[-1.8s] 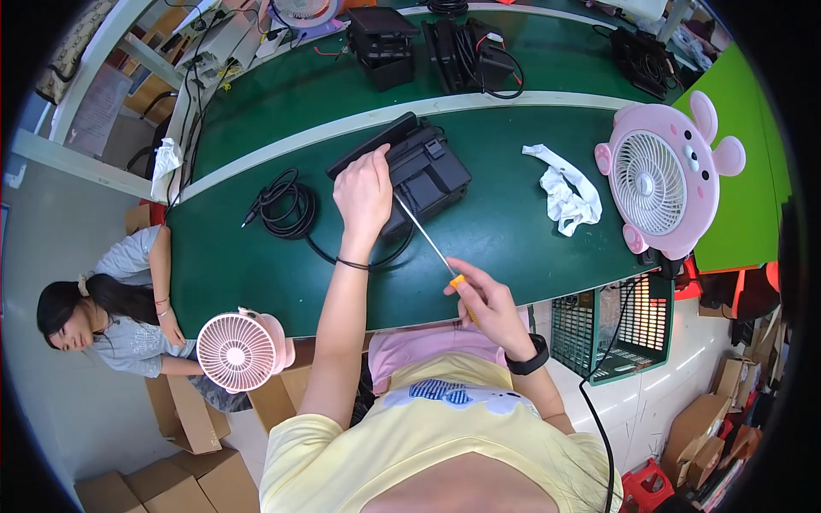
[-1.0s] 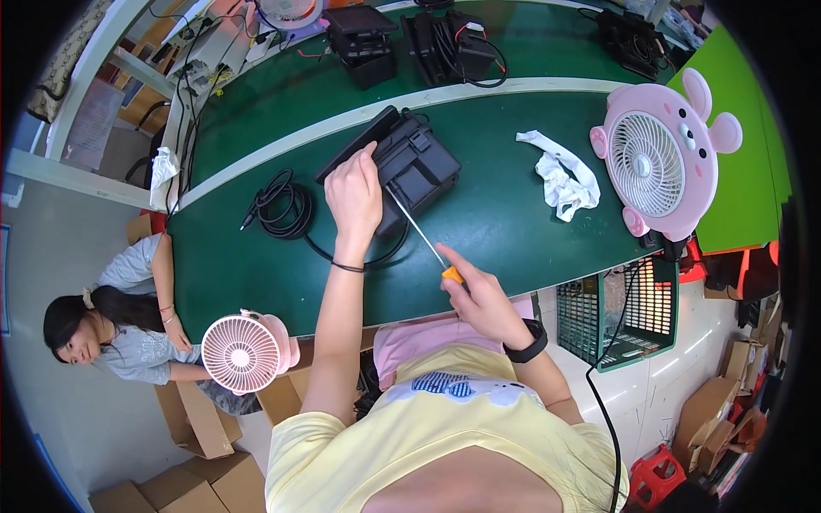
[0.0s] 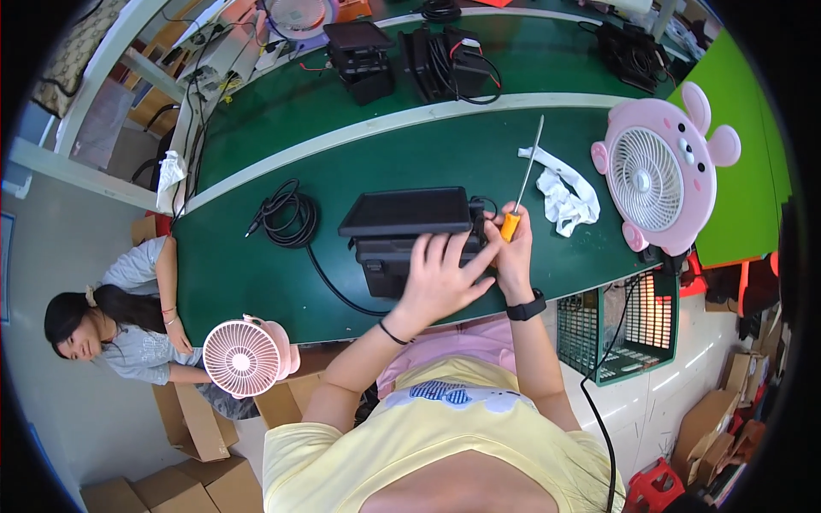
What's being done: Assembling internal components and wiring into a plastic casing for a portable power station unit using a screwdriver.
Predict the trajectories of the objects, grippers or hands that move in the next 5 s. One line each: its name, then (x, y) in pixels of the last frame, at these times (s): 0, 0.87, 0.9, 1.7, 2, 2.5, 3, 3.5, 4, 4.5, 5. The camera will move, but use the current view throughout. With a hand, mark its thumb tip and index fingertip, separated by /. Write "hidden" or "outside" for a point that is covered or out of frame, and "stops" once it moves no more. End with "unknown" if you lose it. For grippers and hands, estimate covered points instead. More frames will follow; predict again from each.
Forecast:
orange-handled screwdriver: (520, 199) (503, 205) (503, 203) (494, 202) (516, 194) (521, 205) (521, 219) (537, 239) (528, 227) (525, 221) (522, 220)
black plastic casing with solar panel: (410, 240) (262, 210) stops
black plastic casing with solar panel: (362, 60) (362, 60) (362, 60) (339, 97) (430, 193) (449, 228) (436, 242) (442, 247) (438, 227) stops
coiled black cable: hidden hidden hidden hidden hidden (451, 209) (442, 242) (459, 264) (333, 233) stops
left hand: (483, 273)/(489, 238) (340, 144)/(336, 121) (346, 131)/(339, 111) (387, 130)/(378, 120) (499, 274)/(503, 227) (447, 238)/(444, 219) (455, 292)/(466, 296) (453, 279)/(443, 225) (378, 291)/(385, 270) (410, 288)/(410, 266) (421, 250)/(407, 233)
right hand: (486, 220)/(504, 206) (490, 214)/(488, 209) (489, 215)/(487, 209) (480, 215)/(480, 207) (505, 215)/(505, 205) (507, 220)/(511, 209) (498, 258)/(513, 224) (501, 277)/(524, 248) (493, 264)/(514, 233) (494, 259)/(512, 227) (491, 258)/(509, 227)

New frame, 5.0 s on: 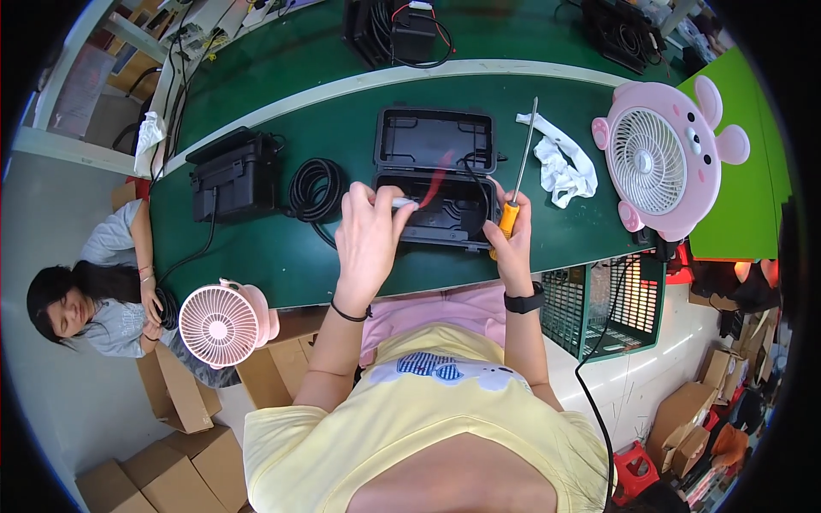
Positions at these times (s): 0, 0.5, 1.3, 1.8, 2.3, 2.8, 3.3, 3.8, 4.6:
orange-handled screwdriver: (518, 187) (517, 188) (517, 103) (547, 132) (544, 128) (531, 138) (527, 141) (513, 138) (493, 136)
black plastic casing with solar panel: (434, 181) (434, 182) (434, 181) (427, 184) (426, 179) (425, 178) (425, 176) (425, 175) (424, 166)
left hand: (411, 210)/(397, 193) (468, 252)/(470, 180) (457, 254)/(459, 224) (427, 247)/(409, 189) (392, 244)/(393, 214) (408, 235)/(397, 203) (407, 227)/(419, 193) (406, 225)/(416, 207) (403, 197)/(384, 177)
right hand: (483, 224)/(504, 194) (484, 226)/(503, 195) (494, 142)/(510, 123) (491, 175)/(524, 154) (489, 169)/(522, 150) (486, 177)/(517, 161) (484, 178)/(514, 163) (486, 173)/(511, 158) (458, 178)/(493, 148)

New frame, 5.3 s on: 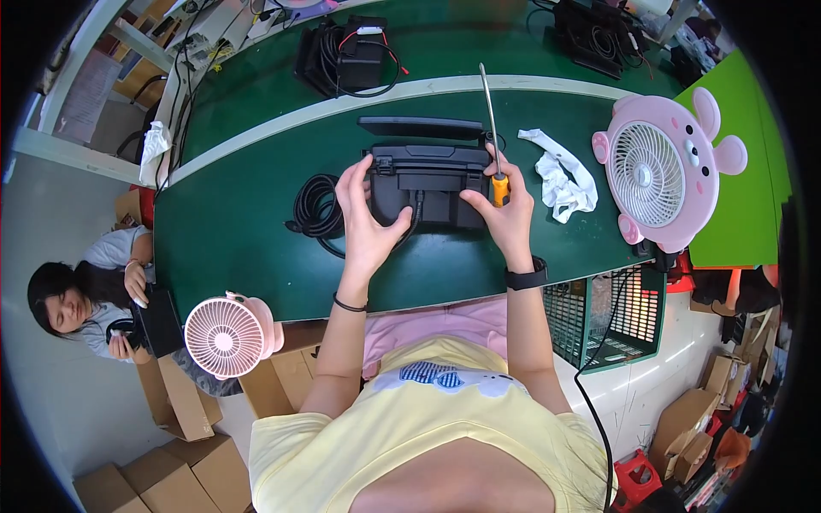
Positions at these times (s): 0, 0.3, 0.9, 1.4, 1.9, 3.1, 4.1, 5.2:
orange-handled screwdriver: (496, 151) (496, 153) (502, 166) (487, 171) (452, 168) (479, 163) (489, 235) (511, 231)
black plastic casing with solar panel: (428, 178) (429, 178) (426, 183) (424, 183) (422, 173) (426, 163) (425, 165) (466, 148)
black plastic casing with solar panel: (343, 56) (343, 56) (343, 56) (343, 56) (343, 56) (343, 56) (321, 80) (353, 97)
coiled black cable: (330, 55) (330, 55) (330, 55) (330, 55) (330, 55) (330, 55) (303, 74) (340, 89)
left hand: (406, 210)/(371, 163) (407, 211)/(377, 167) (402, 210)/(377, 178) (407, 215)/(381, 187) (406, 204)/(379, 169) (371, 160)/(375, 159) (291, 122)/(289, 133) (480, 137)/(477, 115)
right hand: (460, 192)/(490, 169) (461, 193)/(489, 172) (463, 200)/(496, 179) (472, 202)/(486, 174) (467, 191)/(477, 176) (456, 205)/(484, 180) (489, 259)/(496, 249) (511, 259)/(517, 236)

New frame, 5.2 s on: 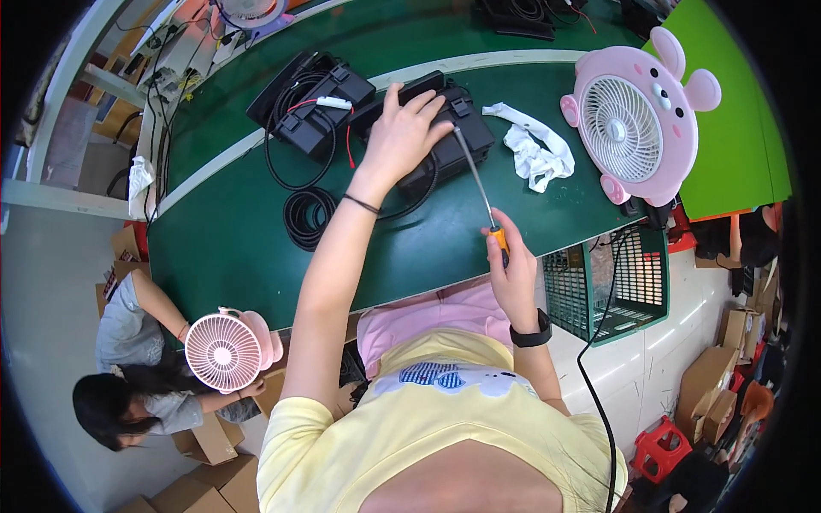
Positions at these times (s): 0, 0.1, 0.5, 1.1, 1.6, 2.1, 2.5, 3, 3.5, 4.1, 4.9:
orange-handled screwdriver: (488, 208) (481, 215) (473, 205) (460, 219) (460, 216) (476, 264) (540, 171) (531, 185) (482, 182) (478, 184) (506, 176)
black plastic casing with solar panel: (432, 133) (436, 131) (438, 129) (435, 127) (436, 126) (423, 141) (424, 182) (368, 220) (273, 232) (136, 369) (136, 369)
black plastic casing with solar panel: (310, 104) (310, 104) (310, 104) (310, 104) (310, 104) (310, 104) (310, 104) (310, 104) (310, 104) (310, 104) (376, 151)
coiled black cable: (298, 101) (298, 101) (298, 101) (298, 101) (298, 101) (298, 101) (298, 101) (298, 101) (298, 101) (298, 101) (379, 152)
left hand: (442, 120)/(437, 99) (426, 108)/(423, 98) (410, 111)/(410, 106) (406, 108)/(407, 105) (405, 115)/(407, 111) (372, 149)/(382, 147) (413, 227)/(413, 223) (470, 249)/(474, 234) (362, 243)/(369, 239) (289, 168)/(284, 158) (368, 208)/(371, 192)
right hand: (492, 237)/(495, 213) (490, 238)/(492, 212) (483, 236)/(484, 206) (470, 250)/(466, 220) (467, 248)/(470, 213) (488, 300)/(473, 263) (506, 186)/(521, 183) (462, 211)/(495, 204) (445, 198)/(457, 201) (446, 201)/(457, 203) (474, 178)/(478, 161)

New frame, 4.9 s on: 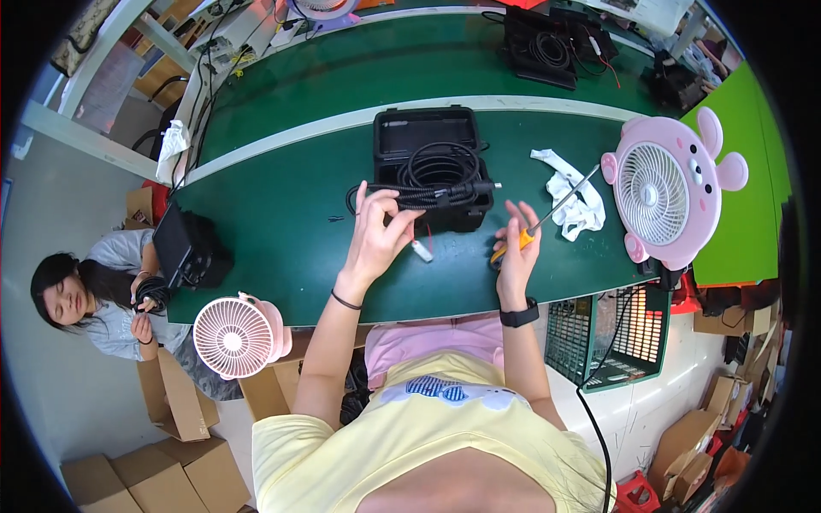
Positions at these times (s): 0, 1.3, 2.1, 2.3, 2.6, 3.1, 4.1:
orange-handled screwdriver: (543, 221) (533, 211) (547, 210) (546, 218) (544, 250) (568, 184) (575, 194)
black plastic casing with solar panel: (431, 173) (444, 197) (451, 208) (452, 210) (453, 217) (450, 220) (458, 212)
coiled black cable: (436, 176) (350, 204) stops
left hand: (409, 226)/(418, 212) (391, 265)/(421, 247) (380, 227)/(376, 227) (398, 224)/(390, 221) (437, 241)/(437, 231) (475, 286)/(501, 249) (457, 281)/(470, 264)
right hand: (513, 217)/(519, 202) (498, 230)/(512, 213) (507, 230)/(525, 223) (505, 239)/(521, 234) (503, 260)/(521, 260) (533, 193)/(542, 199) (518, 201)/(542, 206)

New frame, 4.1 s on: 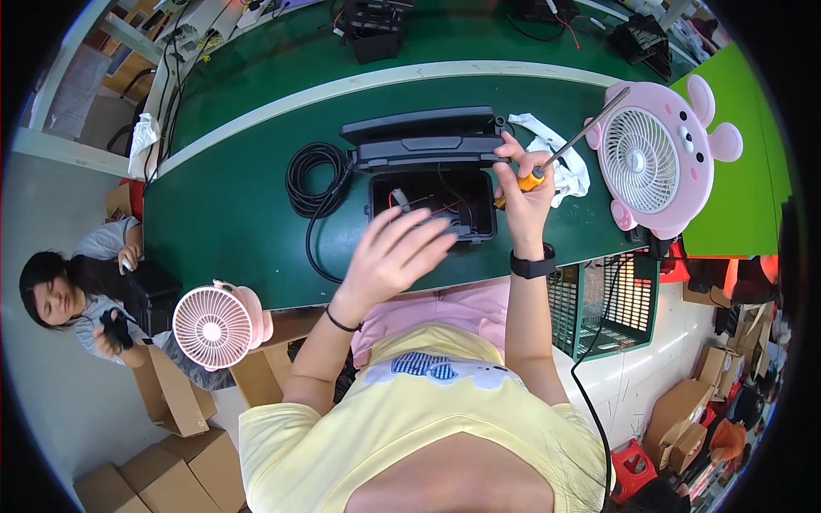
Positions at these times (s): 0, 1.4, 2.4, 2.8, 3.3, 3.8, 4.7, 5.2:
orange-handled screwdriver: (555, 156) (524, 154) (504, 169) (541, 159) (523, 136) (499, 120) (462, 211) (455, 219)
black plastic casing with solar panel: (428, 180) (422, 177) (424, 170) (423, 172) (424, 168) (421, 149) (406, 142) (403, 139)
left hand: (433, 252)/(445, 234) (401, 222)/(372, 205) (400, 196)/(378, 175) (399, 196)/(378, 175) (389, 171)/(376, 166) (381, 152)/(365, 121) (373, 163)/(342, 150) (372, 162)/(342, 151)
right hand: (493, 165)/(520, 169) (490, 178)/(504, 184) (474, 194)/(496, 196) (484, 172)/(506, 182) (473, 162)/(497, 163) (467, 143)/(489, 148) (475, 240)/(473, 212) (465, 237)/(460, 210)

